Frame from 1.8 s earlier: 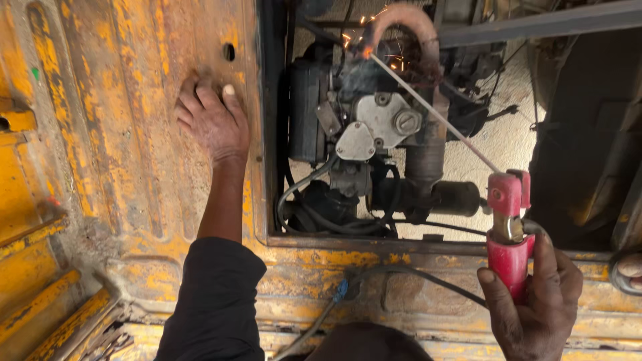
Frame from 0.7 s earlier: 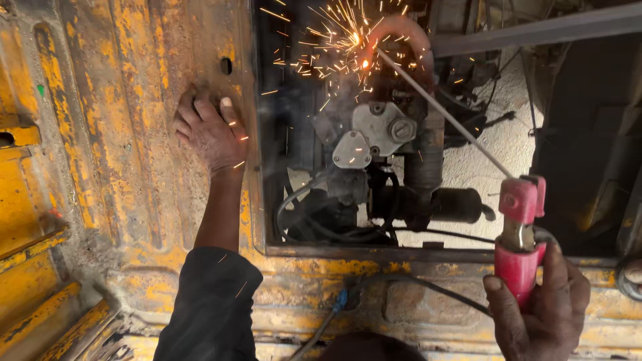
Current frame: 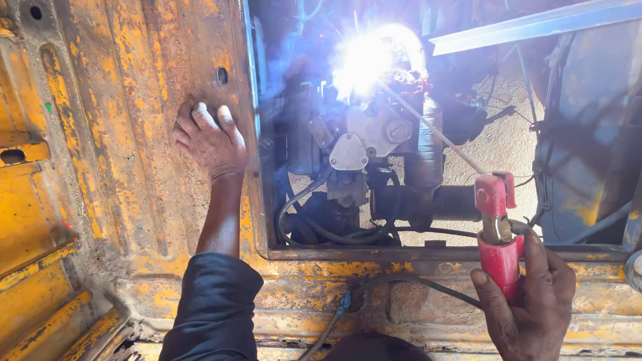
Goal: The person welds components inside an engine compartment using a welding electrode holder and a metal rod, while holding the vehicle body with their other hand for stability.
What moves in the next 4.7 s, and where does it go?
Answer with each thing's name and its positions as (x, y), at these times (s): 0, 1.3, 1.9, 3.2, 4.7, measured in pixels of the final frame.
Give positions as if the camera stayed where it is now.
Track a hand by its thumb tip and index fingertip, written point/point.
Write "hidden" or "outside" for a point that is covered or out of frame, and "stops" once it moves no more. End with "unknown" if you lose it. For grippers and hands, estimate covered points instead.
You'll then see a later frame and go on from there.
red electrode holder with welding rod: (498, 236) (492, 230) (495, 231) (508, 216) (516, 199)
right hand: (477, 272)/(527, 234) (473, 268)/(519, 230) (475, 270)/(525, 231) (491, 256)/(534, 215) (500, 244)/(541, 203)

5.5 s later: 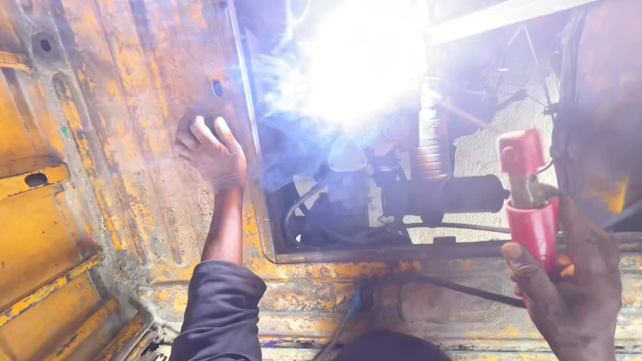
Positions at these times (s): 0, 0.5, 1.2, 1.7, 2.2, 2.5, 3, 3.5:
red electrode holder with welding rod: (528, 199) (520, 196) (518, 198) (511, 193) stops
right hand: (510, 248)/(556, 200) (505, 244)/(547, 196) (504, 245)/(542, 200) (496, 242)/(541, 192) stops

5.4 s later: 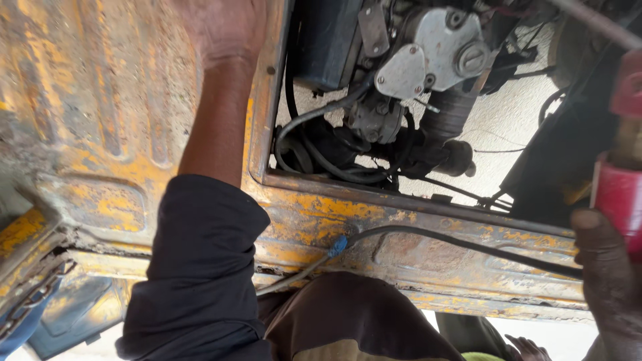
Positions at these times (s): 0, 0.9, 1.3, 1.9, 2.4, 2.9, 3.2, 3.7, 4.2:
red electrode holder with welding rod: (624, 175) outside outside (627, 163) outside (607, 144) (606, 146) (600, 139) (572, 133)
left hand: outside/(237, 4) outside outside outside outside outside outside outside outside
right hand: (581, 218)/(593, 222) (591, 218)/outside (598, 220)/outside (579, 217)/outside (579, 216)/outside (555, 205)/outside (553, 211)/outside (550, 206)/outside (529, 199)/(635, 135)

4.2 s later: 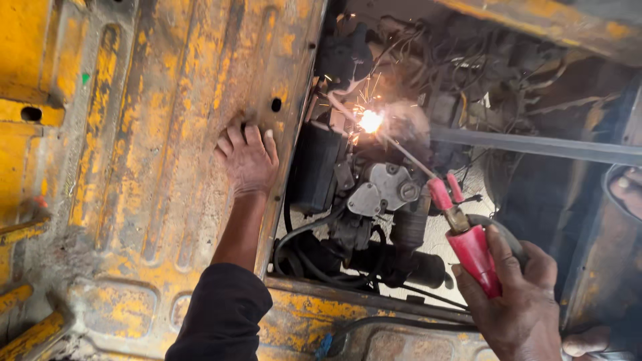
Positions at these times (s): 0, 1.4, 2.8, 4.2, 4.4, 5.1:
red electrode holder with welding rod: (464, 233) (480, 242) (472, 239) (470, 235) (474, 230) (464, 227)
right hand: (457, 278)/(492, 231) (473, 288)/(513, 244) (464, 284)/(503, 240) (464, 280)/(499, 235) (465, 272)/(505, 230) (457, 271)/(492, 227)

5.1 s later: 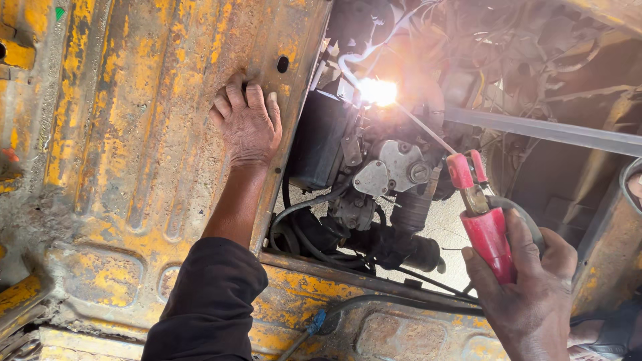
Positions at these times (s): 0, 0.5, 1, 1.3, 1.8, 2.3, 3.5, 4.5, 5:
red electrode holder with welding rod: (480, 213) (478, 220) (523, 243) outside (566, 293) (528, 261) (494, 249) (500, 250) (504, 241)
left hand: (273, 96)/(255, 83) (272, 96)/(256, 83) (269, 94)/(250, 85) (252, 101)/(223, 81) (197, 90)/(154, 79) (230, 89)/(207, 79) (242, 80)/(220, 69) (241, 82)/(221, 73) (248, 80)/(226, 71)
right hand: (466, 258)/(512, 214) (467, 267)/(512, 224) (491, 276)/(557, 242) outside (556, 318)/(575, 293) (522, 290)/(527, 261) (491, 271)/(513, 241) (501, 267)/(524, 237) (503, 266)/(520, 231)

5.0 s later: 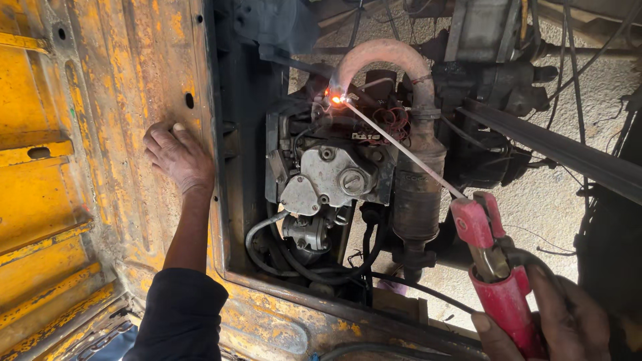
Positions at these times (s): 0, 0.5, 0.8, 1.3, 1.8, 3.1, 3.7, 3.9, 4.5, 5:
red electrode holder with welding rod: (495, 273) (494, 272) (501, 267) (505, 259) (504, 262) (516, 280) (501, 277) (499, 277) (536, 263) (526, 266)
right hand: (485, 311)/(528, 260) (485, 310)/(525, 263) (493, 307)/(531, 252) (496, 298)/(534, 243) (493, 304)/(531, 251) (495, 323)/(536, 266) (491, 317)/(531, 271) (491, 318)/(530, 270) (518, 312)/(552, 262) (512, 321)/(545, 271)

